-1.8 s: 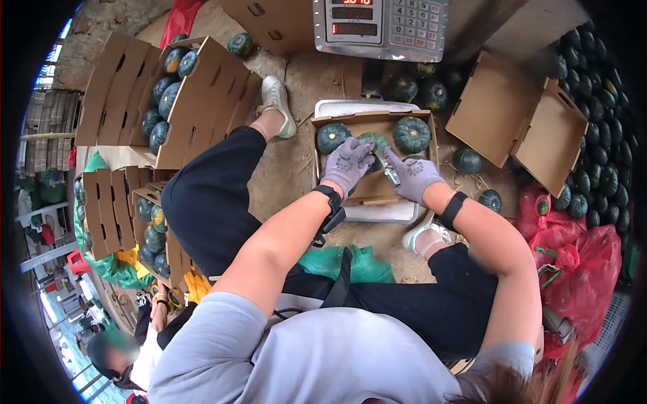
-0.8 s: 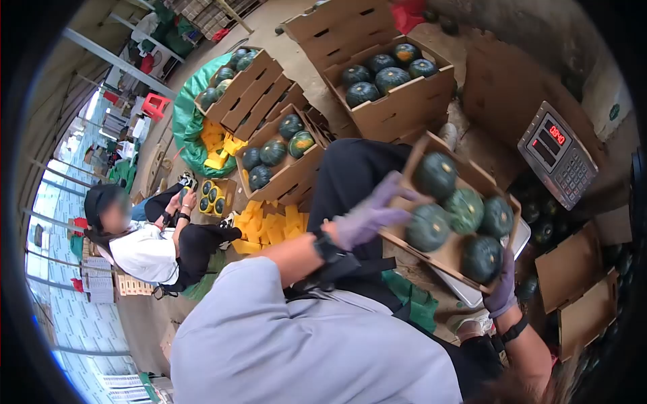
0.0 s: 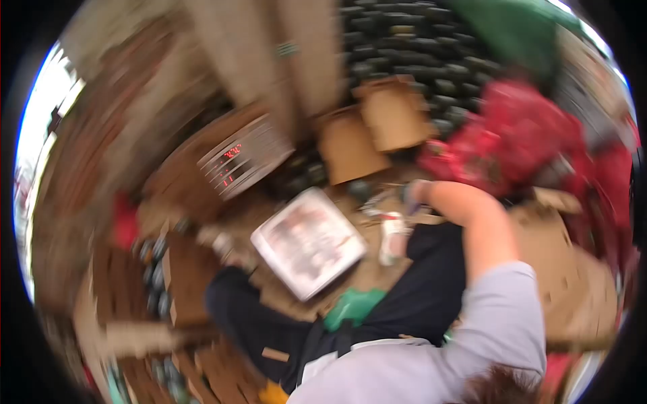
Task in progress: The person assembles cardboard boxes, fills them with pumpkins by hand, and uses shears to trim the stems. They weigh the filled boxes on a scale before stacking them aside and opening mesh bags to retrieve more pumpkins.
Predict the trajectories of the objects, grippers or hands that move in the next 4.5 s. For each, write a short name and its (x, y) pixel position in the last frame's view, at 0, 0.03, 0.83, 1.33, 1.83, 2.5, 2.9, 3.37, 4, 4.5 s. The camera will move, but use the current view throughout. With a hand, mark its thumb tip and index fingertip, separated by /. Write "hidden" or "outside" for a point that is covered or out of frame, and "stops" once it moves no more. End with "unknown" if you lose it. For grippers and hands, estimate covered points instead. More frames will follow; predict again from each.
pruning shears with red and grey handles: (372, 209) (372, 209) (372, 209) (406, 212) (443, 215) (487, 166) (444, 180) (405, 192) (518, 170) (523, 159)
left hand: (191, 348)/(182, 342) (198, 337)/(187, 330) (245, 239)/(231, 230) unknown
right hand: (409, 213)/(415, 205) (411, 210)/(417, 203) (416, 194)/(415, 191) unknown

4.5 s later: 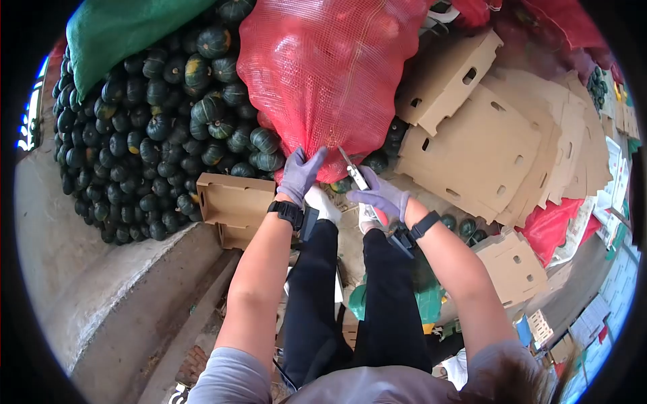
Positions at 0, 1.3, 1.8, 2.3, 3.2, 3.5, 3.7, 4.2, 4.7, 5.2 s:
pruning shears with red and grey handles: (359, 182) (312, 149) (403, 201) (290, 155) (274, 18) (264, 91) (258, 63) (267, 59) (316, 66) (346, 123)
red mesh pumpkin bag: (326, 76) (330, 57) (325, 53) (315, 49) (306, 56) (305, 47) (302, 42) (292, 48) (300, 56) (308, 63)
left hand: (322, 146)/(321, 153) (298, 184)/(299, 183) (282, 147)/(258, 129) (264, 109)/(268, 93) (253, 129)/(252, 123) (257, 133)/(256, 127) (254, 133)/(251, 128) (253, 151)/(250, 148) (274, 139)/(277, 125) (303, 188)/(297, 185)
right hand: (349, 196)/(352, 173) (302, 165)/(309, 155) (398, 200)/(389, 194) (288, 168)/(297, 154) (299, 7)/(288, 20) (287, 98)/(283, 106) (271, 63)/(273, 74) (282, 52)/(280, 60) (331, 80)/(333, 79) (344, 157)/(331, 143)

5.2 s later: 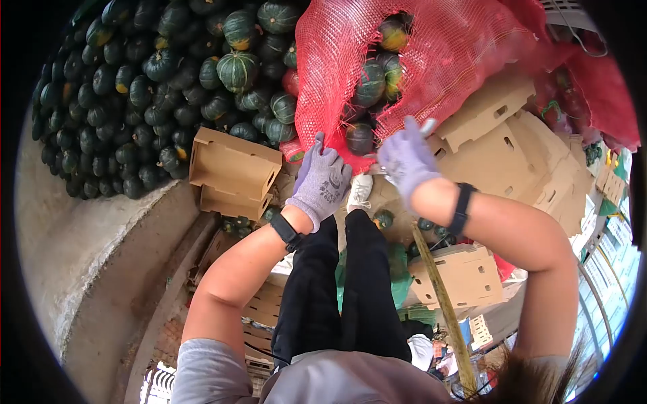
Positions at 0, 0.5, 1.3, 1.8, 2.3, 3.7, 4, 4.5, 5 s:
pruning shears with red and grey handles: (420, 136) (376, 201) (466, 116) (471, 73) (473, 47) (439, 150) (393, 278) (345, 220) (375, 315)
red mesh pumpkin bag: (404, 61) (404, 66) (407, 72) (428, 68) (407, 72) (404, 140) (415, 230) (368, 249) (377, 281)
left hand: (343, 181)/(337, 175) (294, 120)/(281, 92) (324, 89)/(309, 72) (393, 33)/outside (380, 1)/outside (409, 142)/(392, 135) (353, 281)/(345, 289) (344, 343)/(338, 350) (287, 332)/(285, 318)
right hand: (393, 161)/(383, 142) (371, 215)/(380, 192) (456, 115)/(457, 103) (456, 78)/(481, 69) (460, 61)/(479, 55) (428, 165)/(431, 146) (388, 307)/(380, 264) (350, 233)/(354, 218) (374, 339)/(362, 311)

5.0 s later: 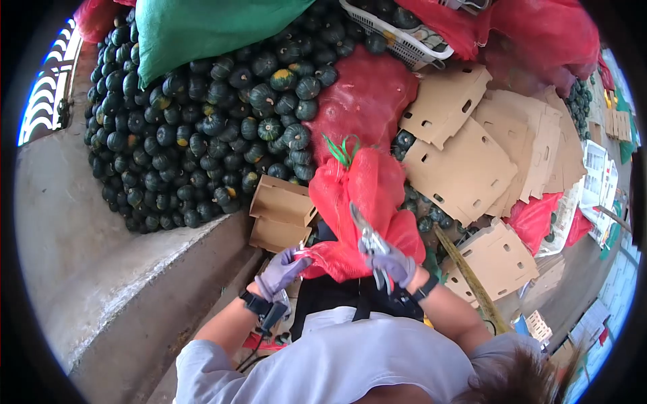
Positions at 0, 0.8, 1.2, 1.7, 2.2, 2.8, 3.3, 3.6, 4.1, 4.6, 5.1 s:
pruning shears with red and grey handles: (370, 242) (444, 236) (475, 205) (420, 204) (451, 148) (532, 150) (475, 229) (412, 287) (371, 344) (348, 387) (360, 357)
red mesh pumpkin bag: (362, 212) (386, 229) (314, 191) (327, 210) (322, 196) (473, 147) (566, 119) stops
left hand: (310, 263)/(310, 256) (401, 260)/(410, 238) (264, 194)/(280, 185) (314, 224)/(317, 220) (248, 217)/(258, 209) (281, 238)/(282, 230) (320, 309)/(315, 298) (344, 355)/(346, 354) (347, 372)/(350, 372) (349, 382)/(353, 380) (337, 369)/(335, 364)
right hand: (373, 262)/(361, 242) (437, 263)/(425, 253) (456, 217)/(452, 200) (402, 205)/(399, 201) (425, 180)/(412, 168) (520, 157)/(520, 153) (477, 236)/(478, 222) (420, 303)/(420, 293) (381, 347)/(383, 341) (362, 387)/(365, 381) (371, 358)/(374, 354)

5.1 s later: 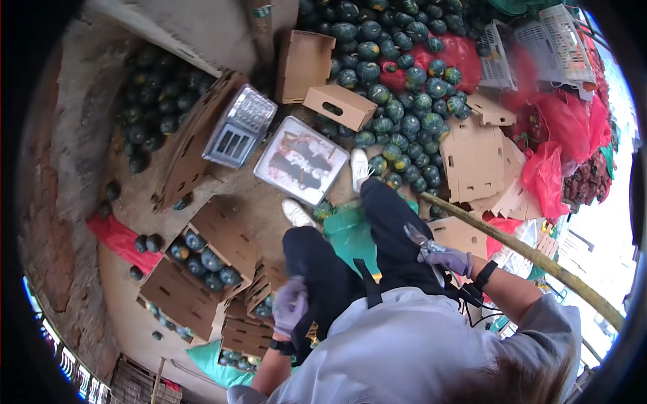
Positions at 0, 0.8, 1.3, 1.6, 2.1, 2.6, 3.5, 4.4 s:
pruning shears with red and grey handles: (427, 245) (414, 201) (402, 183) stops
open cardboard tray box: (340, 106) (340, 106) (340, 106) (340, 106) (340, 106) (340, 106) (340, 106) (352, 89)
striped green pumpkin: hidden (400, 144) (400, 144) (399, 142) (404, 143) (424, 170) (350, 238) hidden
left hand: (307, 298)/(303, 287) (328, 260)/(317, 255) (328, 276)/(319, 282) (321, 257)/(320, 261) (320, 238)/(317, 242) (320, 251)/(311, 251) (348, 248)/(337, 225) (288, 247)/(279, 239)
right hand: (426, 260)/(418, 261) (404, 204)/(398, 202) (395, 182)/(396, 166) (395, 145)/(405, 135) (400, 153)/(412, 139) (425, 174)/(430, 176) (380, 225)/(373, 210) (368, 112)/(365, 93)

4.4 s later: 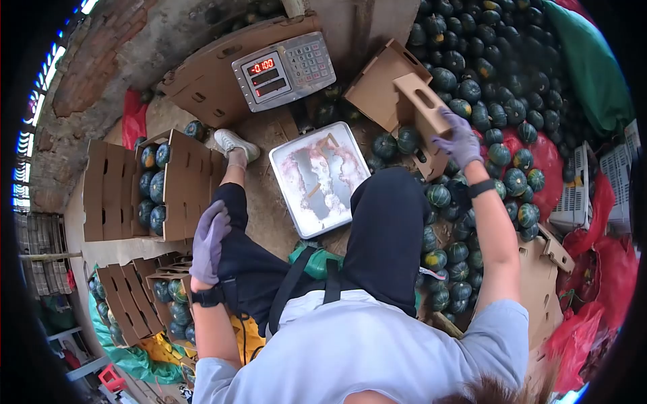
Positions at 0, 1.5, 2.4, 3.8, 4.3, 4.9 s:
open cardboard tray box: (427, 121) (299, 193) (310, 190) (310, 190) (313, 191) (317, 184)
small dark green pumpkin: hidden (398, 172) (339, 193) (294, 192) stops
green pumpkin with yellow patch: hidden (378, 154) (378, 154) (318, 168) stops
left hand: (219, 216)/(222, 204) (315, 226)/(321, 210) (336, 167)/(348, 169) (266, 239)/(264, 240) (294, 265)/(291, 266) (288, 261)/(288, 259)
right hand: (434, 140)/(441, 111) (377, 197)/(375, 185) (379, 159)/(375, 157) (318, 176)/(311, 156) (366, 174)/(355, 177) (384, 175)/(379, 175)

